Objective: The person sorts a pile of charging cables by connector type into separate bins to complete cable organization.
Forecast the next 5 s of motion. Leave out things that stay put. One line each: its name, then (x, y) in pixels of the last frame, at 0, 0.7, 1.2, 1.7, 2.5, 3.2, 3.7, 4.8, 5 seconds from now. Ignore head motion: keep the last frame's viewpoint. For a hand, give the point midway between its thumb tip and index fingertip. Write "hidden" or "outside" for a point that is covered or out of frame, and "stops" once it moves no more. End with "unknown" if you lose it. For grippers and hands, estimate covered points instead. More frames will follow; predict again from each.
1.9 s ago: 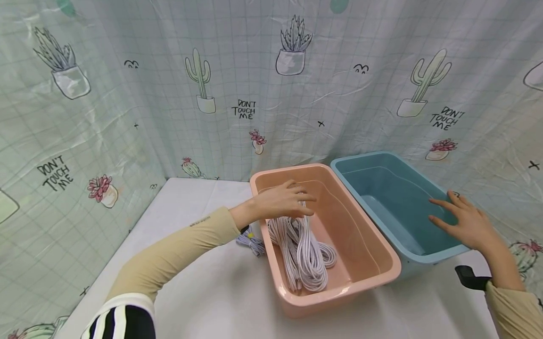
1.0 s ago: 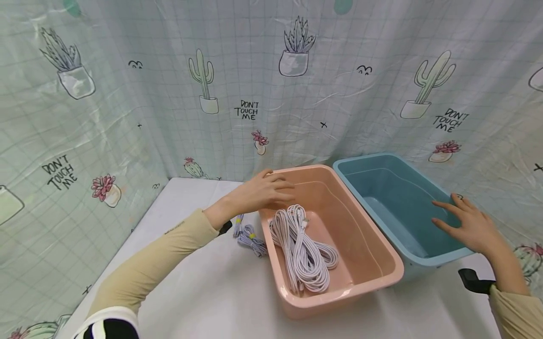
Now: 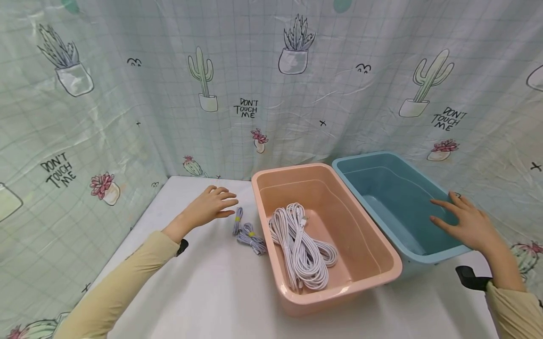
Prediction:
small lavender cable bundle: (238, 221) (238, 221) (238, 221) (236, 221) (229, 212) (223, 188) (234, 176) (313, 186) (325, 190)
left hand: (233, 209) (237, 218) (236, 221) (232, 224) (224, 212) (214, 187) (224, 174) (308, 180) (320, 183)

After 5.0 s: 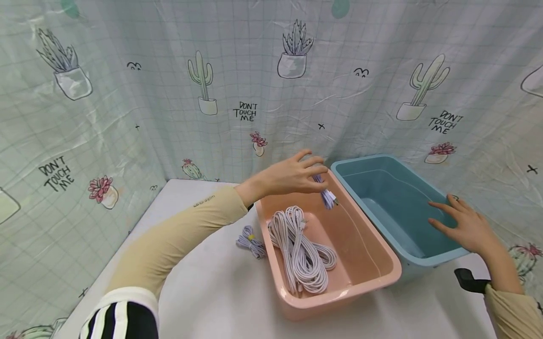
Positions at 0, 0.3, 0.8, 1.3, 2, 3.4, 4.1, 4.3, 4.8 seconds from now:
small lavender cable bundle: (325, 192) (344, 191) (371, 198) (394, 206) (403, 212) hidden hidden hidden hidden
left hand: (320, 185) (339, 186) (367, 192) (391, 200) (400, 205) (351, 197) (306, 194) (286, 192) (244, 198)

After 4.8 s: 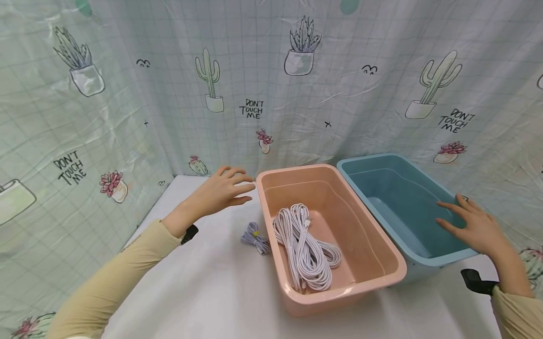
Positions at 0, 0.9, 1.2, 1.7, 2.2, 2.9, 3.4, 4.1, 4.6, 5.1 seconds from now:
small lavender cable bundle: (254, 242) (254, 242) (254, 242) (254, 242) (255, 243) (243, 235) (239, 229) (238, 197) (258, 182) (288, 180)
left hand: (249, 194) (243, 232) (245, 236) (249, 240) (244, 238) (232, 230) (225, 224) (222, 190) (243, 173) (274, 169)

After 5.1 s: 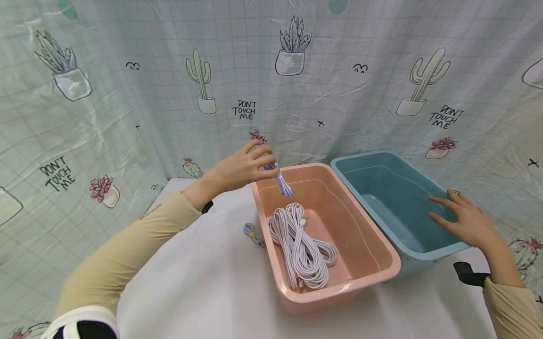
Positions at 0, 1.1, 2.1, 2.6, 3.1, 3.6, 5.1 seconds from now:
small lavender cable bundle: (280, 180) (351, 181) (400, 197) (408, 204) (407, 223) (406, 242) (406, 242)
left hand: (267, 169) (346, 171) (398, 183) (411, 192) (405, 191) (375, 182) (258, 181)

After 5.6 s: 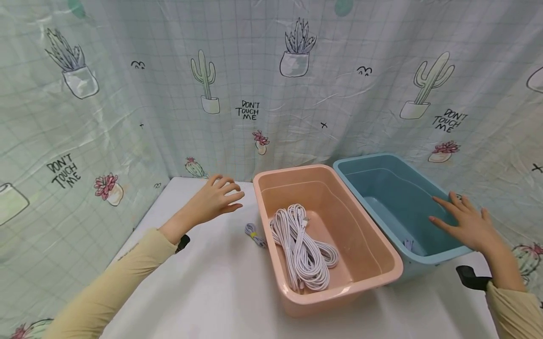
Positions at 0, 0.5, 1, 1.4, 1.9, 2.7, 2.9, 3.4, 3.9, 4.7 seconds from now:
small lavender cable bundle: (254, 234) (254, 234) (254, 234) (253, 234) (251, 237) (244, 236) (238, 232) (223, 210) (229, 194) (277, 184)
left hand: (238, 202) (240, 221) (247, 230) (251, 231) (248, 234) (238, 233) (231, 231) (213, 211) (216, 191) (261, 174)

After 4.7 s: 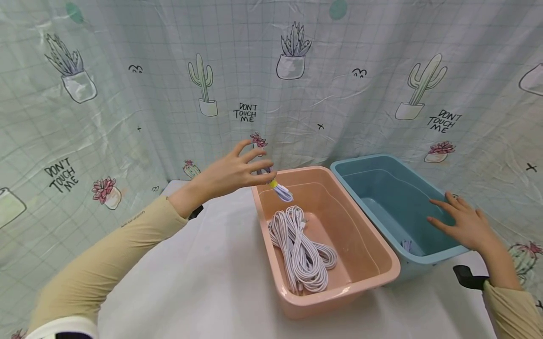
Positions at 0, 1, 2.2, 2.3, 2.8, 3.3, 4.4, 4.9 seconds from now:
small lavender cable bundle: (276, 186) (348, 180) (397, 180) (400, 181) (409, 188) (393, 228) hidden hidden
left hand: (260, 176) (337, 169) (390, 173) (392, 175) (402, 180) (400, 184) (345, 187) (312, 193)

